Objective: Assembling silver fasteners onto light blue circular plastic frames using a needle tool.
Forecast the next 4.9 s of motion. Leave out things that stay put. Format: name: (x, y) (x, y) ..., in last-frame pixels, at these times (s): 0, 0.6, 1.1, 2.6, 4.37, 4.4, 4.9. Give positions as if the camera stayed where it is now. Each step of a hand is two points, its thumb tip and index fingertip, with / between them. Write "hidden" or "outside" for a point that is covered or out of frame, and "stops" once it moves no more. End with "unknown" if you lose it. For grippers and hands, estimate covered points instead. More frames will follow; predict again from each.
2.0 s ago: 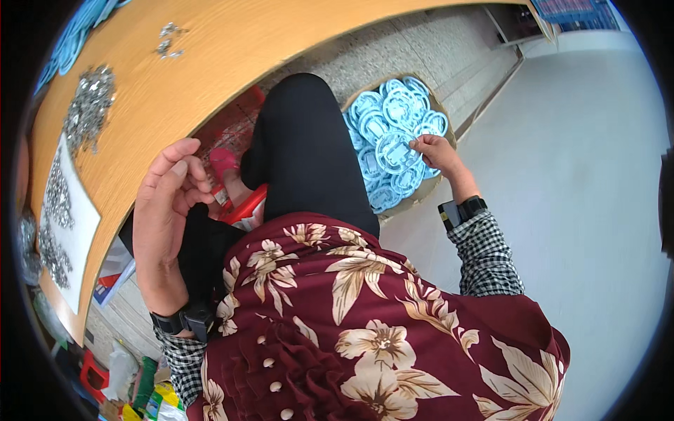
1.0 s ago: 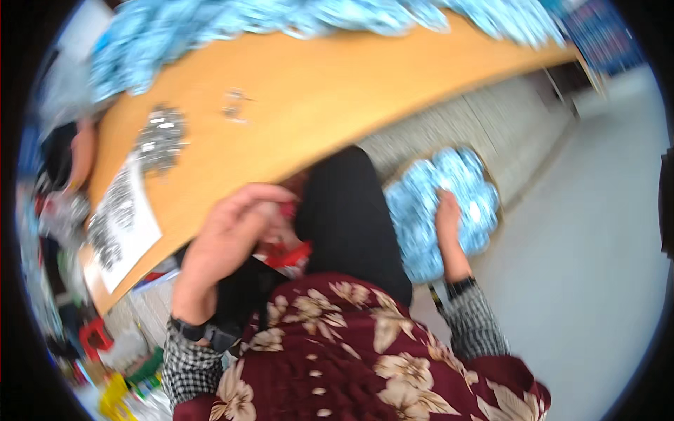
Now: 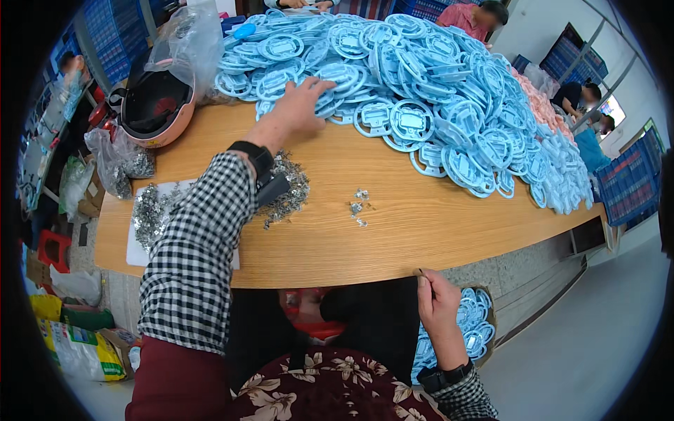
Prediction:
light blue circular plastic frame: hidden hidden hidden (359, 270) (302, 269) stops
needle tool: (421, 273) (401, 247) (408, 239) (410, 259) (377, 210) (378, 210) (328, 243)
small silver fastener: hidden hidden hidden hidden (364, 216) (364, 216) (313, 244)
light blue circular plastic frame: (272, 109) (240, 134) stops
bunch of light blue plastic frames: (318, 93) (318, 120) (319, 121) (312, 145) stops
left hand: (317, 121)/(330, 86) (351, 148)/(354, 139) (374, 135)/(374, 128) (324, 259)/(334, 266) (288, 237)/(299, 235) (288, 236)/(299, 234) (305, 239)/(309, 245)
right hand: (421, 278)/(420, 274) (401, 254)/(401, 248) (409, 247)/(409, 242) (388, 268)/(387, 260) (373, 219)/(380, 215) (372, 220)/(379, 217) (322, 253)/(328, 248)

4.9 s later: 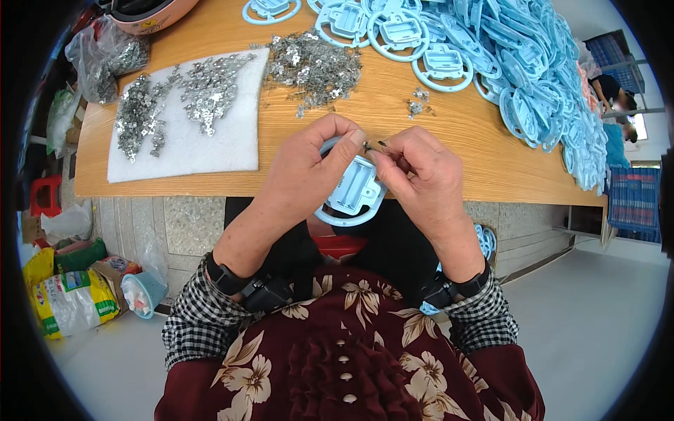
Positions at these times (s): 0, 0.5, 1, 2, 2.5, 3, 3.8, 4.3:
light blue circular plastic frame: (349, 183) (350, 182) (347, 179) (350, 179) (348, 181) (345, 178) (333, 167) (331, 168)
needle tool: (388, 146) (398, 137) (389, 147) (379, 148) hidden hidden (393, 146) hidden
left hand: (359, 137)/(358, 145) (356, 138)/(353, 143) (344, 135)/(347, 138) (348, 140)/(348, 137) (340, 133)/(346, 134) (338, 132)/(346, 131) (334, 149)/(354, 134) (346, 163)/(356, 123)
right hand: (377, 158)/(387, 152) (378, 161)/(383, 156) (374, 163)/(380, 153) (389, 167)/(383, 146) (392, 175)/(369, 153) (397, 175)/(381, 151) (399, 167)/(389, 155) (370, 183)/(361, 154)

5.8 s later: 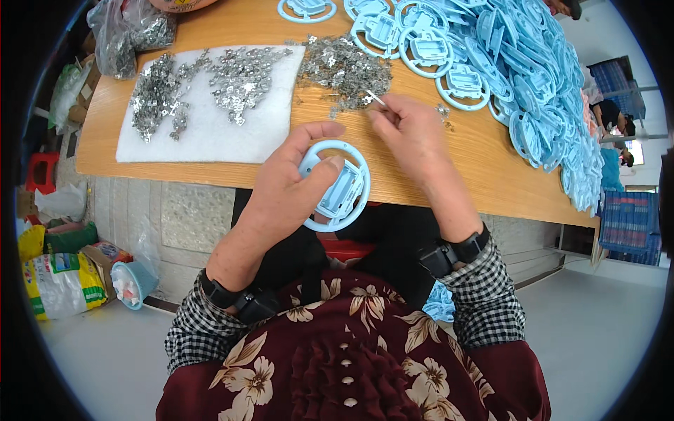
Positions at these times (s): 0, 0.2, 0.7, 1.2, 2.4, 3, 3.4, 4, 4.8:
light blue circular plastic frame: (334, 186) (337, 186) (346, 190) (363, 192) (364, 184) (364, 184) (363, 181) (365, 179) (376, 202)
needle tool: (379, 101) (385, 116) (394, 117) (410, 122) (391, 146) (422, 140) (410, 158) (424, 164) (423, 158)
left hand: (337, 160)/(338, 137) (337, 154)/(344, 141) (358, 149)/(361, 150) (370, 150)/(368, 155) (360, 143)/(365, 144) (358, 142)/(365, 143) (357, 140)/(365, 141) (353, 136)/(367, 135) (370, 184)/(385, 154)
right hand: (376, 118)/(384, 118) (396, 127)/(407, 128) (386, 138)/(396, 149) (392, 147)/(394, 159) (389, 168)/(398, 165) (394, 163)/(399, 161) (403, 173)/(401, 155) (410, 171)/(408, 155) (404, 169)/(390, 178)

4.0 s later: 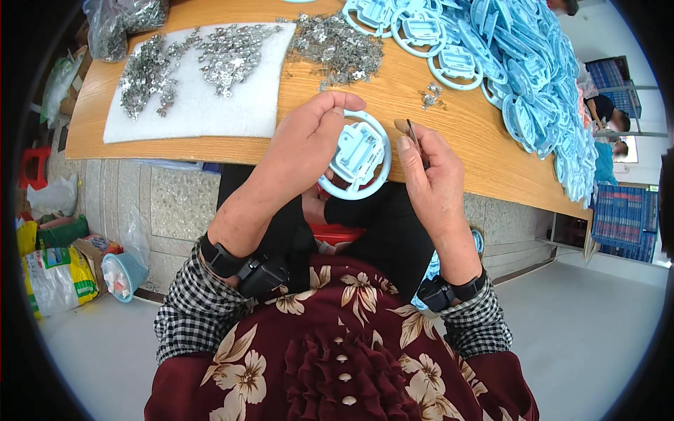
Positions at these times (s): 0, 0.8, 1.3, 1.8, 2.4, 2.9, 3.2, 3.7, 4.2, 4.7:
light blue circular plastic frame: (354, 155) (366, 178) (342, 154) (331, 142) (346, 177) (351, 161) (296, 175) (319, 193) (324, 186) (278, 183)
needle tool: (415, 140) (414, 133) (417, 119) (367, 140) (396, 132) (410, 124) (334, 91) (368, 86) (358, 99) (301, 69)
small silver fastener: hidden hidden hidden hidden hidden hidden (321, 89) (350, 108) (358, 112) hidden
left hand: (342, 110)/(356, 110) (359, 157)/(374, 128) (350, 130)/(372, 134) (325, 115)/(361, 111) (355, 151)/(370, 160) (314, 131)/(329, 124) (269, 135)/(289, 134) (305, 136)/(321, 144) (310, 130)/(325, 135) (258, 150)/(269, 124)
right hand: (400, 146)/(398, 131) (394, 143)/(380, 153) (421, 133)/(400, 130) (373, 157)/(372, 133) (373, 155)/(371, 148) (379, 144)/(369, 142) (337, 98)/(337, 86) (356, 114)/(358, 103) (366, 112)/(363, 102) (301, 85)/(302, 73)

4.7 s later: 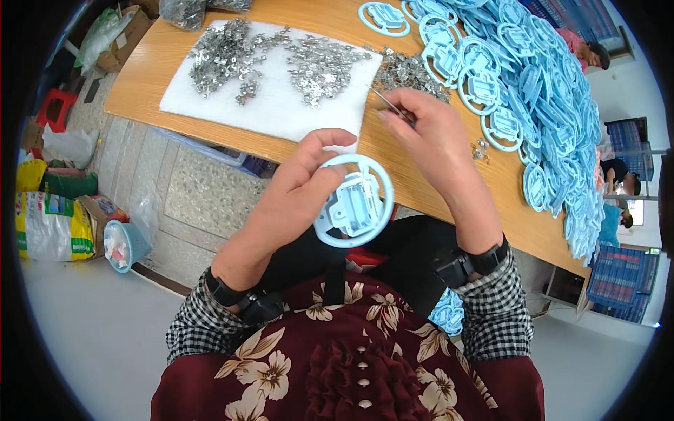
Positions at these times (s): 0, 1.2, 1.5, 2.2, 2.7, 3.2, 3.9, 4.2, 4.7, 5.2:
light blue circular plastic frame: (353, 201) (354, 202) (366, 190) (378, 186) (380, 188) (384, 186) stops
needle tool: (389, 103) (404, 130) (441, 130) (411, 158) hidden hidden hidden hidden (437, 173) (457, 174)
small silver fastener: hidden (377, 151) (413, 151) hidden hidden hidden hidden hidden hidden hidden
left hand: (343, 168)/(354, 145) (365, 152)/(372, 160) (386, 157)/(391, 158) (387, 150)/(383, 144) (387, 148)/(383, 144) (386, 147)/(383, 143) (387, 147)/(383, 143) (385, 148)/(383, 147) (392, 150)/(393, 150) (405, 183)/(416, 175)
right hand: (387, 118)/(387, 106) (387, 157)/(393, 153) (419, 160)/(416, 159) (406, 177)/(410, 169) (405, 196)/(407, 180) (425, 193)/(415, 174) (427, 190)/(413, 173) (423, 175)/(418, 168) (433, 183)/(431, 182) (454, 191)/(443, 185)

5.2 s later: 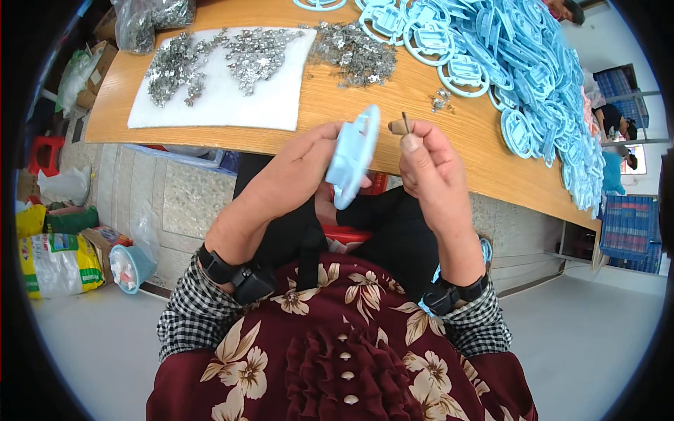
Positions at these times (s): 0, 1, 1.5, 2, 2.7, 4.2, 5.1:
light blue circular plastic frame: (353, 157) (365, 173) (488, 225) (472, 286) stops
needle tool: (406, 124) (414, 152) hidden hidden hidden (429, 313) (427, 316)
cardboard box of blue frames: (453, 276) (453, 276) (453, 276) (453, 276) (467, 280) stops
left hand: (348, 143)/(365, 135) (362, 150)/(389, 141) (390, 191)/(402, 187) (398, 207)/(403, 204) (405, 118)/(407, 105) (384, 110)/(391, 96) (382, 109)/(389, 98)
right hand: (405, 142)/(395, 139) (399, 162)/(390, 171) (491, 224)/(486, 231) (458, 289)/(455, 290) (430, 310)/(424, 319) stops

